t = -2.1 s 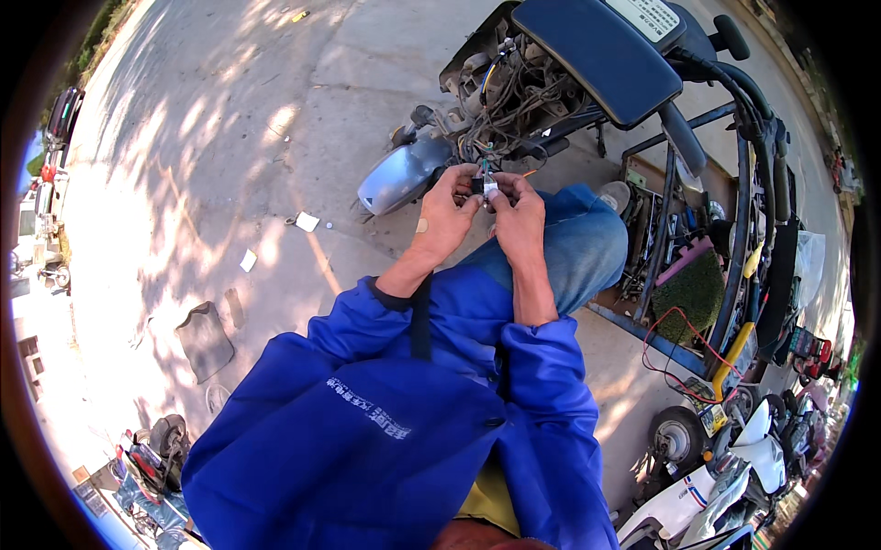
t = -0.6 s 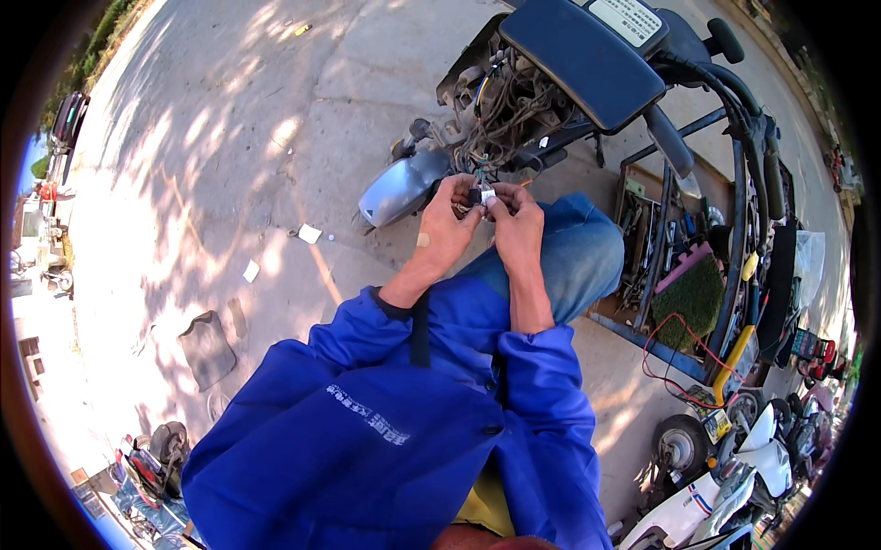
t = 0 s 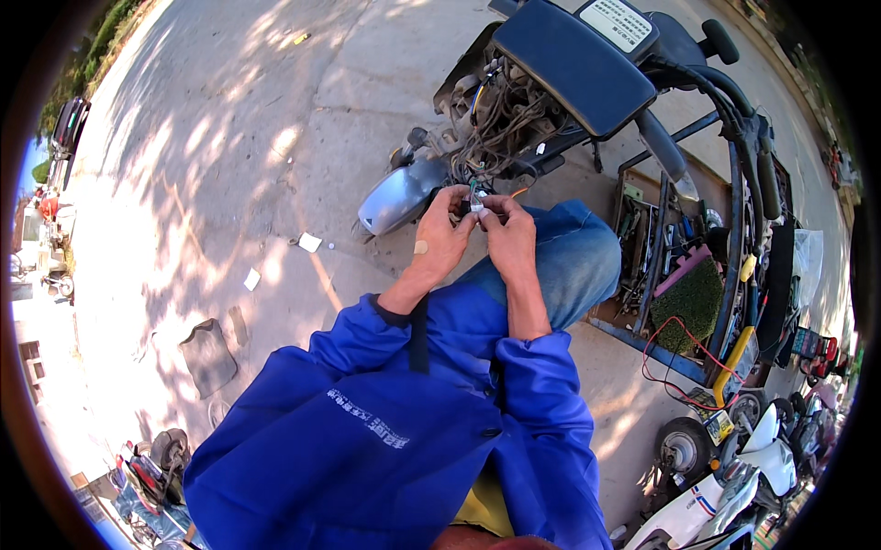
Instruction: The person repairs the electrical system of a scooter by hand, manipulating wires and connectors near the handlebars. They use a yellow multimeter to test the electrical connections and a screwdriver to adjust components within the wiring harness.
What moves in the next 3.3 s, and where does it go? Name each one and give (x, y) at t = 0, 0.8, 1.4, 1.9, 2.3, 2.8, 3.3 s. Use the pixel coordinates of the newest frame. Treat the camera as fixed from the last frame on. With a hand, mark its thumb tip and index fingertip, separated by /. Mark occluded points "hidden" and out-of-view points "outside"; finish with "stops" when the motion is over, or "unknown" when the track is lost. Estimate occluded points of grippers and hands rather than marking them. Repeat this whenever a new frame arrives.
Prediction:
small wire connector with coloured leads: (476, 202) (482, 203) (491, 209) (490, 201) stops
dusty grey wiring harness cable: (487, 137) (487, 137) (487, 137) (487, 137) (487, 137) (518, 106) (523, 103)
left hand: (472, 217)/(465, 192) (473, 212)/(474, 204) (474, 203)/(476, 197) (479, 208)/(479, 199) (508, 142)/(504, 122) (534, 120)/(521, 109) (529, 123)/(520, 111)
right hand: (487, 212)/(485, 203) (490, 208)/(492, 206) (514, 189)/(513, 189) (508, 186)/(511, 175) stops

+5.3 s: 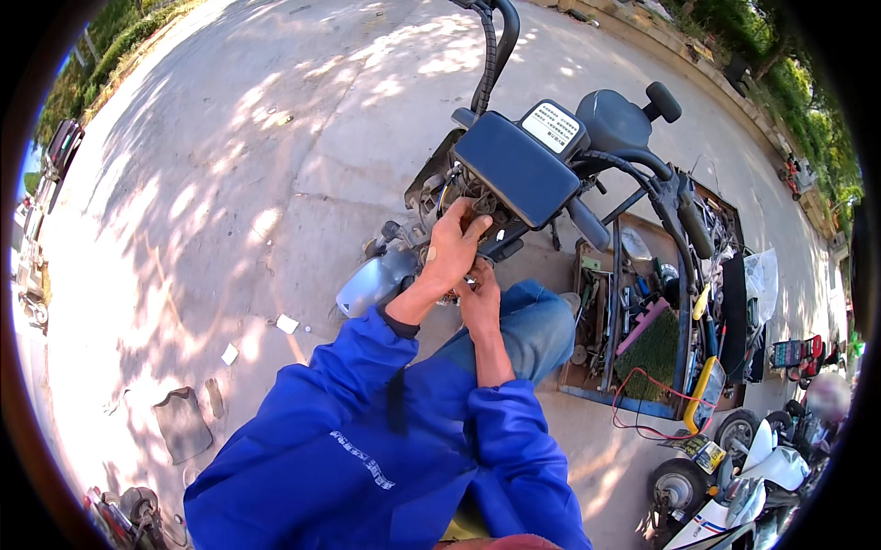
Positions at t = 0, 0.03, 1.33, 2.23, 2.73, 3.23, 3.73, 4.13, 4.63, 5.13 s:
black scooter dashboard display unit: (522, 164) (522, 164) (519, 162) (525, 162) (523, 162) (526, 162) (533, 205) (433, 271) (401, 291) (408, 301)
dusty grey wiring harness cable: (482, 206) (482, 208) (482, 209) (480, 211) (490, 213) (484, 217) (477, 222) (471, 226) (471, 226) (437, 246)
left hand: (485, 216)/(479, 212) (485, 217)/(478, 211) (482, 218)/(478, 207) (488, 220)/(481, 211) (489, 220)/(489, 208) (479, 194)/(482, 178) (492, 205)/(495, 182) (374, 254)/(411, 217) (374, 247)/(411, 255) (384, 252)/(415, 269)
right hand: (457, 279)/(473, 258) (457, 279)/(472, 258) (516, 214)/(558, 146) (516, 212)/(553, 145) (521, 213)/(527, 140) (519, 219)/(518, 159) (494, 264)/(493, 230) (395, 341)/(377, 320) (457, 305)/(462, 297) (455, 248)/(451, 245)

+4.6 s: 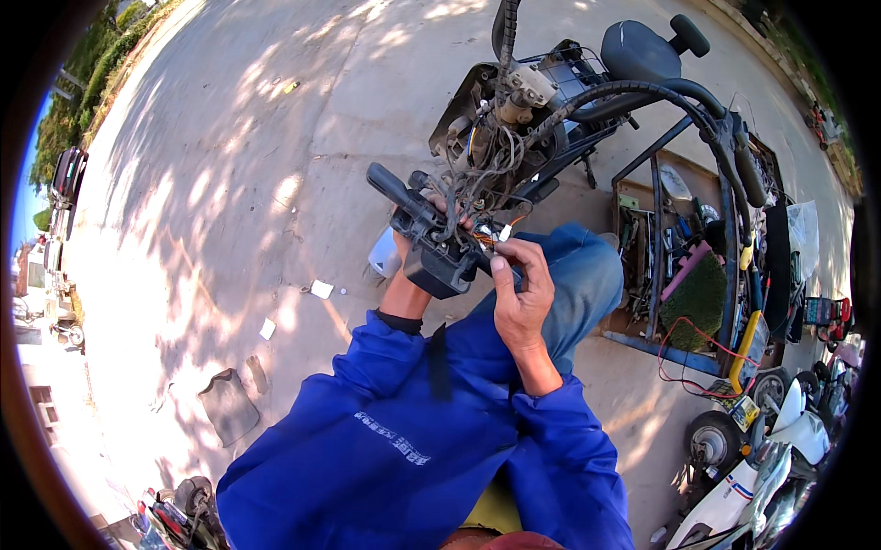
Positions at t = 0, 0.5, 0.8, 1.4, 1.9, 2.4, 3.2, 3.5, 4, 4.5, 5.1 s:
black scooter dashboard display unit: (435, 245) (443, 254) (447, 252) (449, 247) (467, 255) (485, 257) (496, 254) (500, 250) (500, 249) (493, 254) (490, 252)
dusty grey wiring harness cable: (468, 190) (472, 197) (470, 187) (471, 190) (485, 199) (486, 205) (489, 202) (486, 199) (478, 200) (469, 204) (459, 205)
left hand: (401, 201)/(442, 206) (412, 206)/(448, 220) (429, 204)/(465, 204) (421, 207)/(455, 196) (413, 208)/(457, 204) (402, 213)/(443, 208) (486, 220)/(475, 198) (472, 214)/(472, 201) (471, 212)/(475, 205) (468, 206)/(470, 198) (466, 255)/(452, 216)
right hand: (498, 258)/(503, 249) (490, 194)/(485, 191) (476, 176)/(476, 178) (480, 180)/(483, 180) (471, 211)/(478, 198) (473, 212)/(481, 200) (497, 208)/(501, 198) (506, 204)/(511, 192) (527, 233)/(543, 215) (508, 265)/(520, 254) (486, 277)/(530, 253)

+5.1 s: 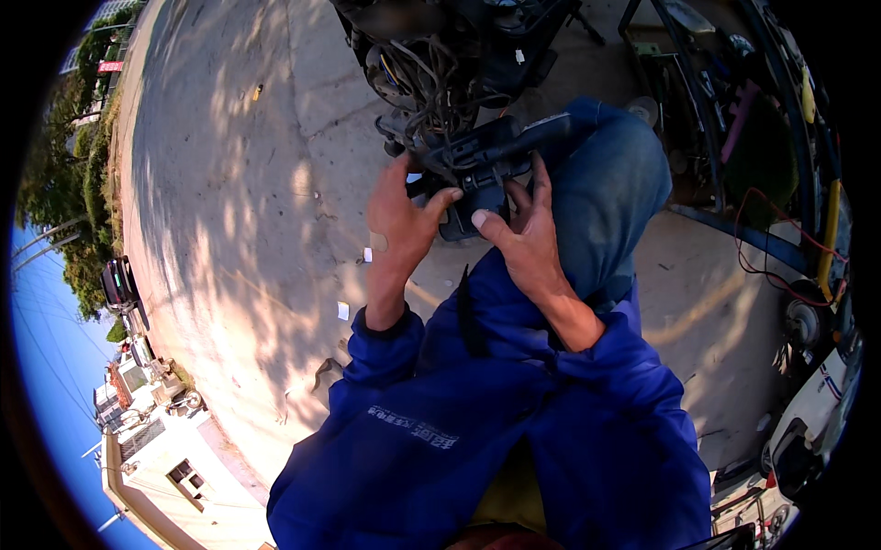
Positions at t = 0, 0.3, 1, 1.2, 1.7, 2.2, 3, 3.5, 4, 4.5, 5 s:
left hand: (455, 193)/(419, 157) (451, 192)/(418, 160) (446, 185)/(415, 159) (444, 185)/(417, 161) (446, 177)/(421, 161) (438, 179)/(419, 156) (453, 197)/(427, 177) (448, 190)/(428, 182) (440, 187)/(423, 184) (419, 168)/(407, 153) (404, 143)/(415, 130)

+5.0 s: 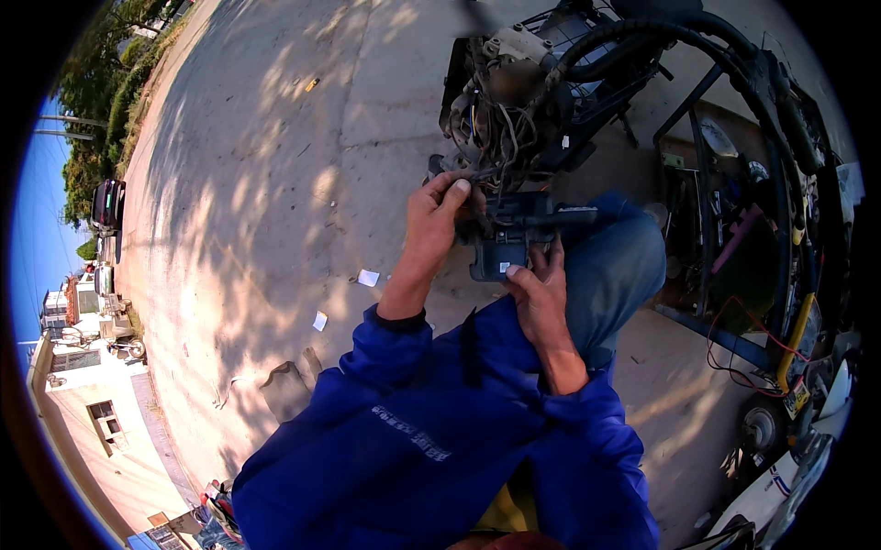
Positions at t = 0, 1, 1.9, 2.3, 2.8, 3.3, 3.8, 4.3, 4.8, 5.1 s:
black scooter dashboard display unit: (508, 234) (517, 228) (537, 230) (538, 232) (545, 219) stops
dusty grey wiring harness cable: (474, 180) (499, 167) (505, 172) (519, 176) (527, 172) (509, 179) (508, 178) (502, 182) stops
left hand: (464, 184)/(474, 177) (495, 173)/(492, 165) (496, 169)/(505, 174) (510, 194)/(519, 176) (528, 199)/(525, 182) (510, 201)/(512, 165) (514, 196)/(511, 166) (507, 199)/(503, 169) stops
right hand: (513, 270)/(550, 225) (513, 267)/(553, 220) (520, 260)/(562, 222) (534, 243)/(545, 212) (529, 184)/(532, 176) (628, 228)/(630, 209) (804, 320)/(812, 312) (835, 313)/(840, 312) (824, 312)/(830, 311) unknown

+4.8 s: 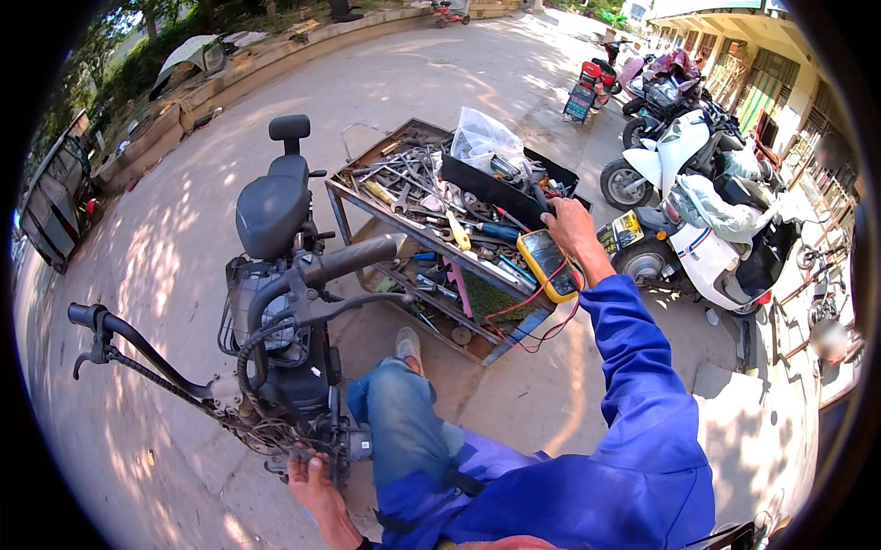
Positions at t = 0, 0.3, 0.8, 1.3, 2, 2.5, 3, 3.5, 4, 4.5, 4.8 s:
dusty grey wiring harness cable: (303, 454) (302, 452) (301, 459) (297, 461) (305, 462) (308, 465) (305, 456) (305, 440) (306, 434) (313, 423) (317, 423)
clear plastic bag: (485, 140) (485, 140) (481, 138) (462, 151) (468, 145) stops
yellow and black utility knife: hidden hidden hidden (512, 154) (504, 150) (510, 137) (518, 121) (541, 222) (396, 391) (364, 426) (337, 438)
left hand: (317, 458)/(299, 445) (317, 461)/(298, 446) (310, 472)/(298, 459) (310, 475)/(304, 464) (317, 474)/(305, 462) (322, 475)/(307, 463) (323, 461)/(303, 451) (323, 448)/(306, 440) (331, 433)/(313, 429) (340, 427)/(317, 414) (341, 428)/(317, 415)
right hand: (546, 218)/(550, 206) (541, 183)/(547, 169) (489, 156)/(509, 134) (463, 191)/(478, 172) (510, 151)/(509, 149) (504, 154)/(502, 155) (522, 114)/(531, 106) (550, 234)/(540, 200) (410, 409)/(389, 351) (369, 442)/(351, 396) (365, 446)/(325, 426)

